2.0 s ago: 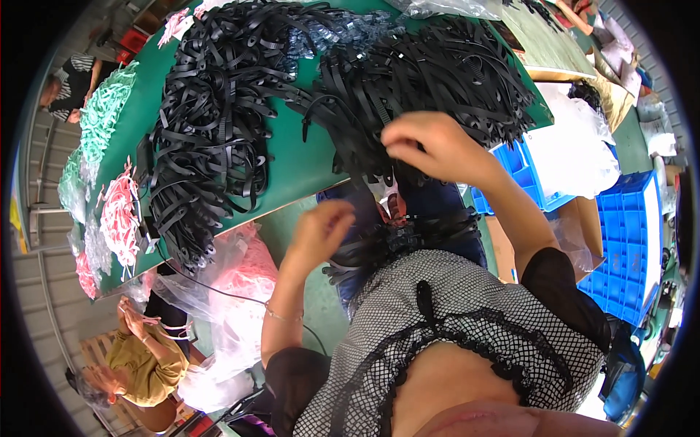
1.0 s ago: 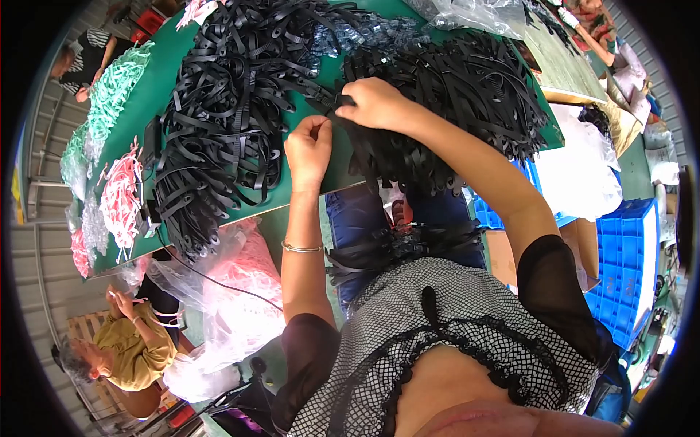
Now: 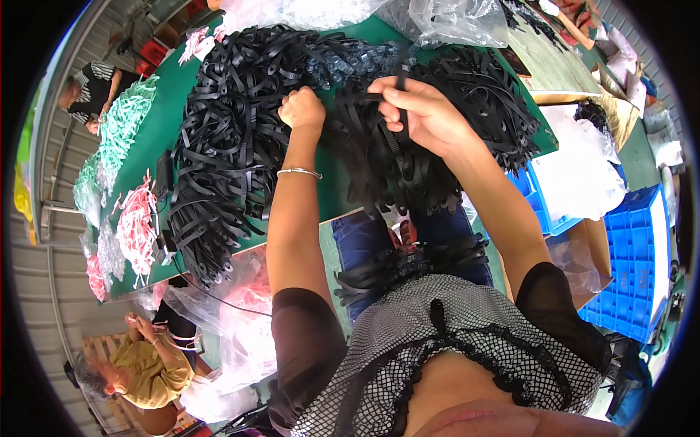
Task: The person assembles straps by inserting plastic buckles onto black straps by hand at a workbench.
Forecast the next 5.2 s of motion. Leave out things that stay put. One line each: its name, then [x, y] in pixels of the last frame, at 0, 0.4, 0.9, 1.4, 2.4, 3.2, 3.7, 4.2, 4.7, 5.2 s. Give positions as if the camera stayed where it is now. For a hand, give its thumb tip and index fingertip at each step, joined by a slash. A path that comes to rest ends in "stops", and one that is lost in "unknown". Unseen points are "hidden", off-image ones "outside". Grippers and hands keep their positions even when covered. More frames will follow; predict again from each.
black rubber strap: [401, 101] [450, 110] [462, 174] [444, 200] [434, 217] [435, 214] [440, 217] [440, 232] [443, 224] [444, 231]
translucent plastic buckle: hidden hidden [361, 135] [388, 212] [398, 217] [405, 234] [407, 237] [398, 211] [401, 233] [405, 255]
left hand: [317, 99]/[306, 96] [325, 110]/[313, 104] [348, 137]/[355, 132] [364, 203]/[392, 208] [372, 213]/[397, 215] [395, 229]/[403, 224] [396, 236]/[400, 240] [402, 234]/[397, 222] [412, 251]/[408, 256] [397, 252]/[405, 262]
right hand: [388, 90]/[370, 92] [431, 119]/[406, 113] [441, 179]/[427, 191] [416, 218]/[402, 201] [414, 225]/[406, 208] [417, 236]/[414, 224] [413, 243]/[411, 227] [416, 232]/[409, 226] [417, 241]/[423, 253] [423, 248]/[429, 256]

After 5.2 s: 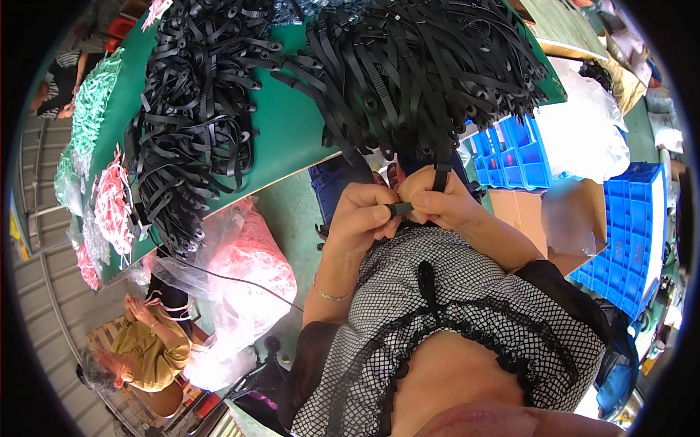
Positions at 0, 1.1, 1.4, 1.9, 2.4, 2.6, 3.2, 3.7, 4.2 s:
black rubber strap: [437, 181] [430, 170] [433, 171] [432, 172] [421, 164] [407, 173] [399, 162] [396, 172] [402, 172]
translucent plastic buckle: [390, 210] [382, 180] [386, 182] [384, 183] [345, 173] [347, 158] [369, 164] [375, 175] [382, 171]
left hand: [381, 207]/[391, 218] [361, 177]/[381, 177] [370, 179]/[379, 184] [369, 178]/[379, 182] [329, 163]/[349, 159] [368, 175]/[367, 154] [354, 161]/[376, 180] [358, 173]/[379, 195] [383, 177]/[385, 177]
right hand: [413, 202]/[420, 211] [403, 188]/[399, 166] [400, 193]/[399, 170] [397, 195]/[399, 170] [396, 175]/[387, 171] [392, 187]/[385, 187] [412, 156]/[398, 164] [404, 166]/[395, 178] [403, 178]/[402, 168]

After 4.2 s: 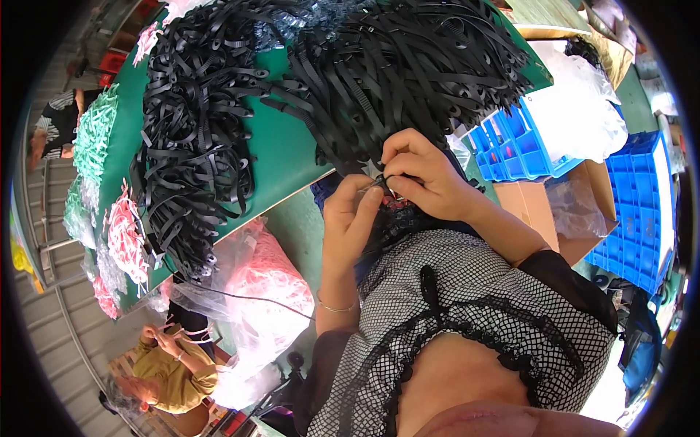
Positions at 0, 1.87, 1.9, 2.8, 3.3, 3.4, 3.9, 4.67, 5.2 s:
black rubber strap: [394, 181] [390, 198] [390, 198] [399, 193] [412, 184] [430, 189] [395, 223] hidden hidden
translucent plastic buckle: [374, 184] hidden hidden [385, 199] [389, 202] [401, 207] [397, 223] hidden hidden
left hand: [376, 189]/[378, 188] [392, 207]/[383, 193] [393, 210]/[385, 200] [378, 199]/[393, 204] [376, 215]/[387, 205] [376, 231]/[382, 216] [358, 252]/[353, 239] [284, 116]/[285, 105] [288, 124]/[286, 117]
right hand: [395, 187]/[393, 178] [396, 195]/[403, 196] [395, 197]/[404, 199] [397, 211]/[388, 188] [416, 200]/[406, 179] [439, 199]/[430, 179] [433, 220]/[427, 206] [358, 152]/[359, 139] [328, 101]/[322, 86]

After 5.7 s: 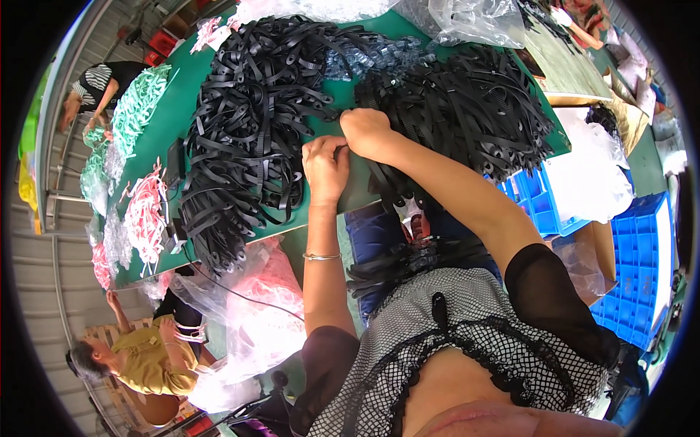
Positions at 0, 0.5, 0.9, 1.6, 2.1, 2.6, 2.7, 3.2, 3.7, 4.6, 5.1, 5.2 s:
black rubber strap: [343, 118] [349, 110] [422, 108] [420, 118] [419, 121] [417, 122] [417, 122] [421, 112] [456, 105] [512, 148] [481, 161] [477, 156]
translucent plastic buckle: hidden hidden hidden hidden hidden hidden hidden hidden hidden hidden [352, 88] [394, 131]
left hand: [344, 148]/[343, 140] [341, 148]/[341, 139] [342, 73]/[341, 64] [352, 38]/[326, 38] [352, 52]/[337, 49] [366, 41]/[350, 43] [365, 49]/[353, 50] [349, 49]/[346, 42] [372, 73]/[367, 65] [347, 87]/[349, 69] [344, 90]/[335, 75] [385, 125]/[381, 110]
right hand: [353, 136]/[354, 125] [356, 117]/[355, 111] [413, 102]/[400, 108] [410, 126]/[402, 132] [409, 128]/[401, 133] unknown

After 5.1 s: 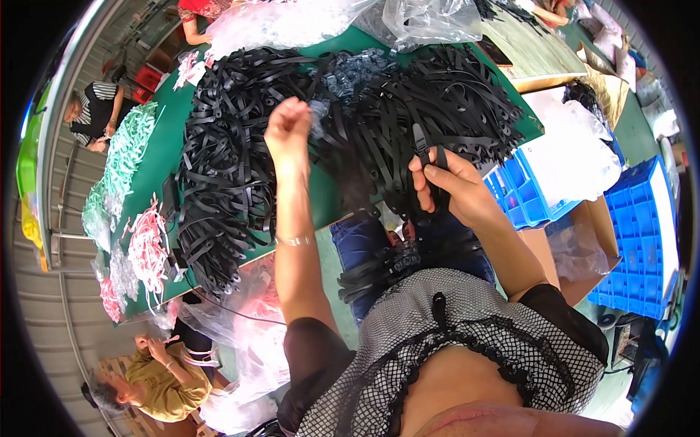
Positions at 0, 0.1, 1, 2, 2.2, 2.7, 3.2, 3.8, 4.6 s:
black rubber strap: [437, 162] [433, 158] [408, 198] [394, 222] [395, 223] [401, 221] [410, 225] [392, 245] [414, 247]
translucent plastic buckle: [315, 111] [354, 146] [389, 218] [364, 227] [370, 226] [385, 222] hidden hidden hidden
left hand: [307, 115]/[298, 102] [345, 143]/[339, 129] [371, 213]/[392, 211] [345, 220]/[367, 220] [350, 224]/[371, 223] [383, 229]/[378, 224] [389, 229]/[395, 226] [375, 248]/[378, 248] [400, 248]/[395, 242]
right hand: [428, 165]/[413, 162] [425, 163]/[410, 160] [405, 203]/[387, 201] [390, 230]/[380, 214] [390, 230]/[380, 214] [395, 224]/[399, 221] [409, 230]/[404, 216] [389, 256]/[385, 237] [402, 259]/[399, 239]

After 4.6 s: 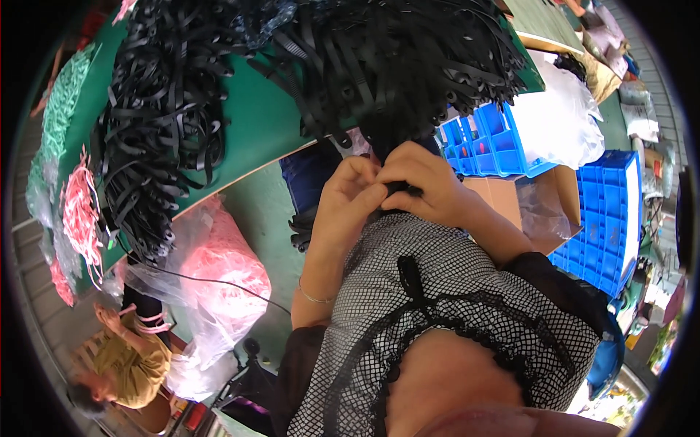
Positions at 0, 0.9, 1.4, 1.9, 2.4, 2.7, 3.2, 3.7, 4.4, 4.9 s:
black rubber strap: [402, 189] [409, 187] [413, 187] [405, 175] [402, 169] [401, 171] [393, 172] [386, 171] [372, 172] [381, 178]
translucent plastic buckle: hidden hidden hidden [379, 187] [361, 175] [367, 179] [334, 164] [342, 156] [351, 171] [370, 175]
left hand: [382, 189]/[376, 180] [395, 219]/[393, 219] [390, 186]/[398, 193] [365, 184]/[382, 185] [353, 180]/[361, 172] [352, 180]/[358, 177] [323, 165]/[335, 161] [364, 168]/[361, 159] [329, 170]/[346, 199] [355, 173]/[370, 181]
right hand: [386, 204]/[382, 177] [400, 212]/[406, 223] [399, 206]/[394, 177] [390, 198]/[385, 174] [387, 186]/[383, 160] [386, 188]/[382, 162] [382, 185]/[373, 154] [376, 178]/[358, 144] [376, 163]/[369, 175] [378, 166]/[371, 172]

